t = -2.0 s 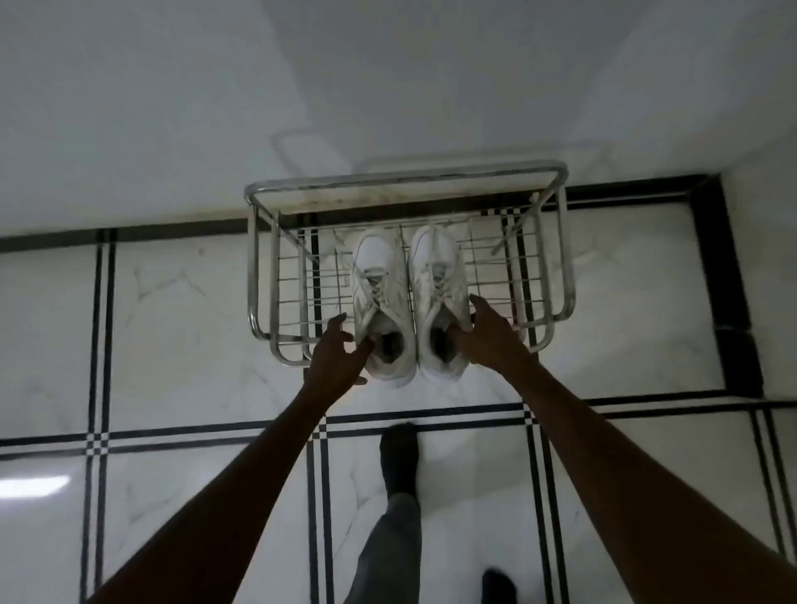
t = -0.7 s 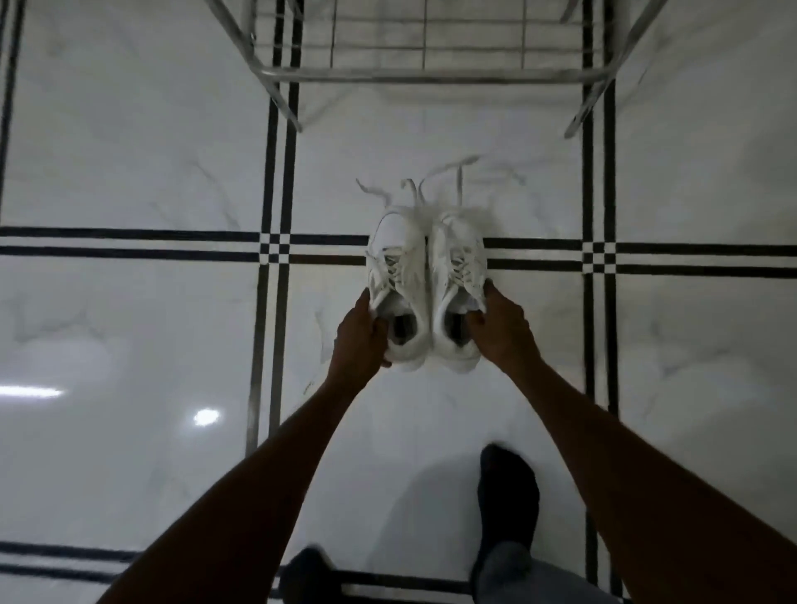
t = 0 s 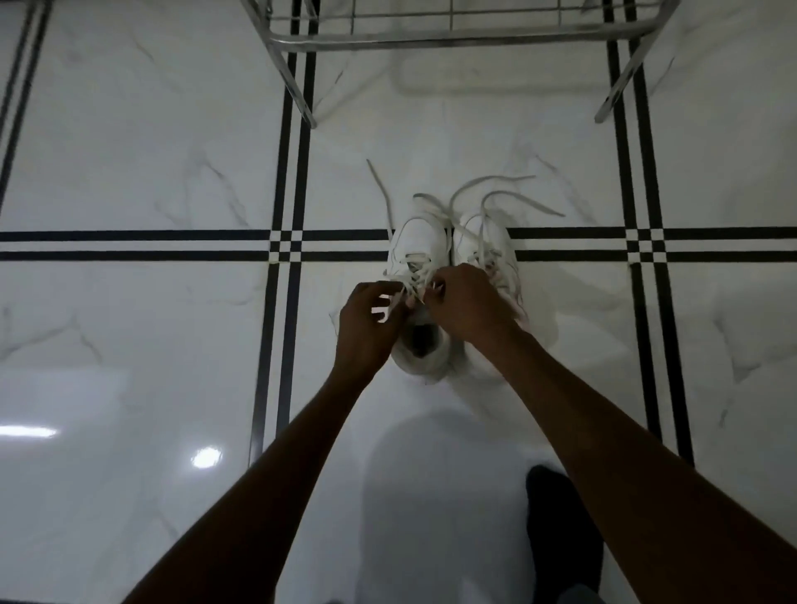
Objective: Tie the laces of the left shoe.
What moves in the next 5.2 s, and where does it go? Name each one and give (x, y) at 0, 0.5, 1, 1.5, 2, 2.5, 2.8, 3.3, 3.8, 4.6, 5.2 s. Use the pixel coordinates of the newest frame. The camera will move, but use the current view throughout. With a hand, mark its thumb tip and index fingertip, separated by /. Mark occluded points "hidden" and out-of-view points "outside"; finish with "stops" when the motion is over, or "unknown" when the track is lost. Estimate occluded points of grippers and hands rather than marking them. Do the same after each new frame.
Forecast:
white sneaker: (418, 295) (414, 301) (411, 305) (413, 308) (410, 313) (405, 321) (408, 317) (408, 316) (410, 310) (404, 310) (396, 315)
left hand: (408, 300)/(400, 286) (397, 288)/(404, 283) (405, 298)/(402, 286) (398, 275)/(390, 264) (386, 265)/(391, 275) (375, 243)/(397, 267) (381, 255)/(390, 248) (305, 236)/(319, 270) (342, 287)/(337, 276) (357, 307)/(368, 283) (357, 326)/(359, 314)
right hand: (429, 287)/(436, 297) (420, 281)/(425, 278) (412, 277)/(422, 273) (435, 273)/(431, 269) (415, 268)/(414, 262) (382, 277)/(407, 286) (410, 260)/(408, 252) (433, 232)/(429, 252) (442, 278)/(444, 244) (446, 296)/(434, 289) (424, 314)/(425, 301)

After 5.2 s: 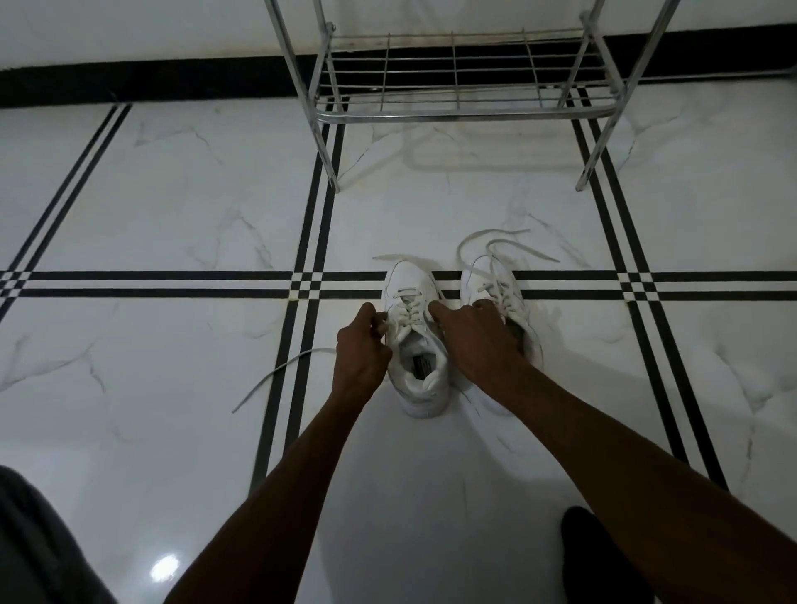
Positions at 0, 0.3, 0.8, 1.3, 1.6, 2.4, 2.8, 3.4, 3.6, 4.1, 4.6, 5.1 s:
white sneaker: (415, 336) (415, 337) (415, 338) (416, 340) (416, 338) (417, 339) (417, 339) (415, 335) (416, 335) (417, 336) (411, 336) (383, 328)
left hand: (375, 350)/(379, 334) (371, 347)/(375, 339) (369, 287)/(393, 304) (394, 286)/(406, 275) (403, 286)/(411, 277) (388, 291)/(390, 272) (386, 305)/(390, 299) (355, 329)/(358, 323) (365, 326)/(363, 319) (351, 332)/(372, 328) (383, 320)/(381, 329) (369, 275)/(370, 269)
right hand: (441, 335)/(442, 323) (431, 341)/(435, 322) (432, 265)/(429, 291) (422, 287)/(416, 272) (411, 287)/(409, 287) (415, 295)/(411, 294) (436, 292)/(449, 290) (473, 305)/(485, 301) (466, 316)/(467, 293) (460, 316)/(460, 318) (437, 331)/(441, 325) (435, 296)/(436, 294)

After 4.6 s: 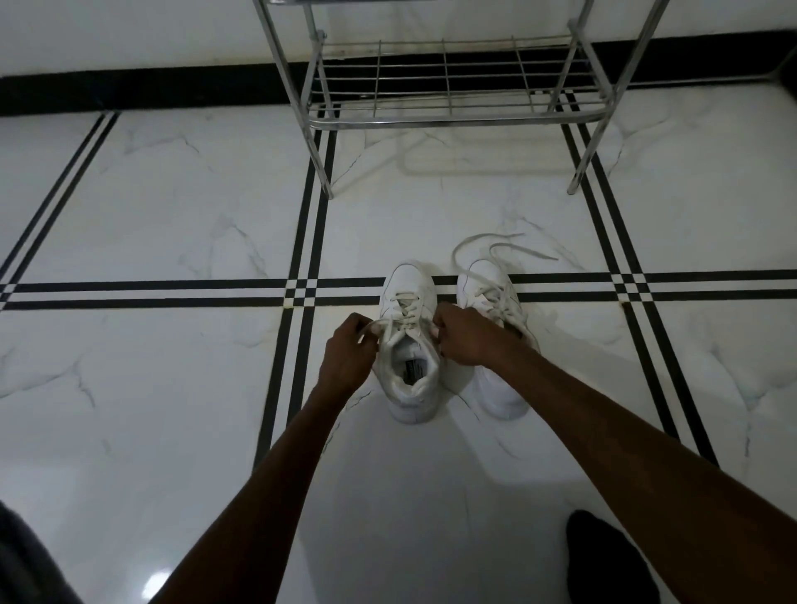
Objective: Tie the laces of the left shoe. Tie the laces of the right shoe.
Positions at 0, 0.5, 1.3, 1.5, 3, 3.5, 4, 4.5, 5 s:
white sneaker: (408, 341) (381, 334) (384, 327) stops
left hand: (380, 326)/(378, 335) (366, 281)/(367, 275) (511, 317)/(495, 313) (491, 317)/(486, 316) (481, 277)/(486, 301) (462, 277)/(457, 294) (391, 292)/(382, 292) (455, 313)/(466, 305) (434, 321)/(451, 328)
right hand: (435, 336)/(439, 330) (433, 301)/(433, 298) (505, 316)/(513, 310) (498, 317)/(503, 313) (487, 309)/(502, 314) (508, 283)/(506, 281) (541, 310)/(541, 335) (505, 327)/(500, 318) (513, 334)/(509, 328)

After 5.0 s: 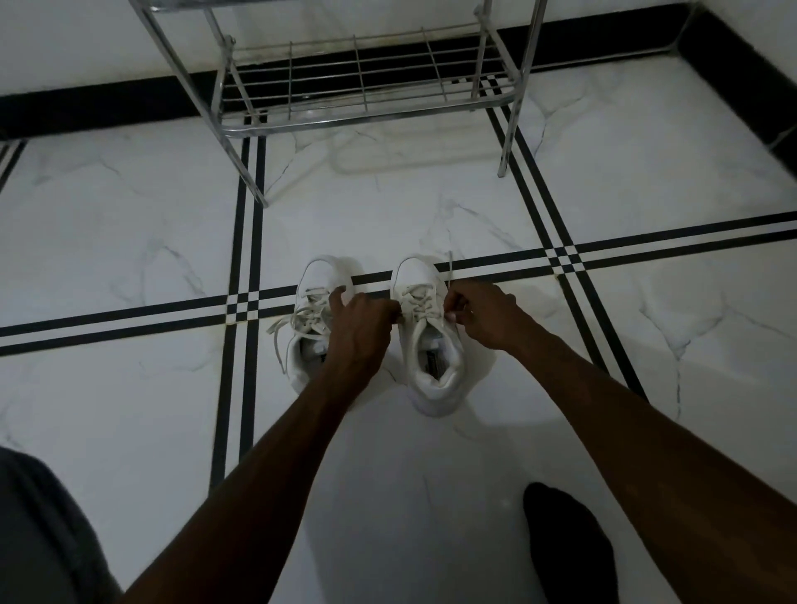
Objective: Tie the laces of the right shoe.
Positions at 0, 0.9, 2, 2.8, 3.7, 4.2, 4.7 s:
left hand: (376, 317)/(394, 321) (390, 327)/(397, 324) (393, 264)/(409, 276) (412, 282)/(423, 269) (404, 291)/(407, 273) (386, 307)/(392, 303) (348, 342)/(360, 330)
right hand: (454, 319)/(448, 314) (455, 315)/(454, 315) (445, 268)/(427, 268) (427, 281)/(420, 281) (424, 293)/(427, 286) (466, 295)/(466, 296) (487, 319)/(490, 323)

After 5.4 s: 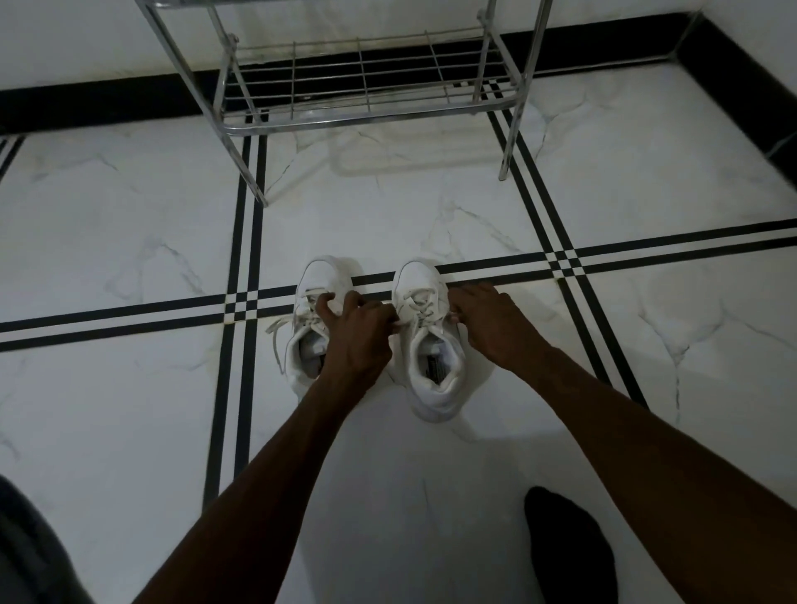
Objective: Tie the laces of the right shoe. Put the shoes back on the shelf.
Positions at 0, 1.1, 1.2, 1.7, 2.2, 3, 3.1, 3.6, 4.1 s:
white sneaker: (318, 331) (318, 331) (318, 331) (318, 331) (318, 331) (324, 335) (331, 337) (346, 289) outside
white sneaker: (428, 339) (420, 340) (418, 340) (414, 341) (414, 341) (411, 340) (408, 337) (412, 278) outside
left hand: (380, 330)/(388, 332) (398, 327)/(393, 319) (392, 328)/(389, 319) (379, 340)/(383, 333) (360, 347)/(370, 339) (328, 346)/(318, 324) (331, 361)/(320, 322) (331, 302)/(315, 266) outside
right hand: (469, 318)/(456, 313) (451, 322)/(448, 305) (449, 322)/(447, 320) (454, 324)/(457, 324) (446, 332)/(440, 325) (413, 353)/(425, 308) (407, 344)/(422, 308) (428, 288)/(437, 261) outside

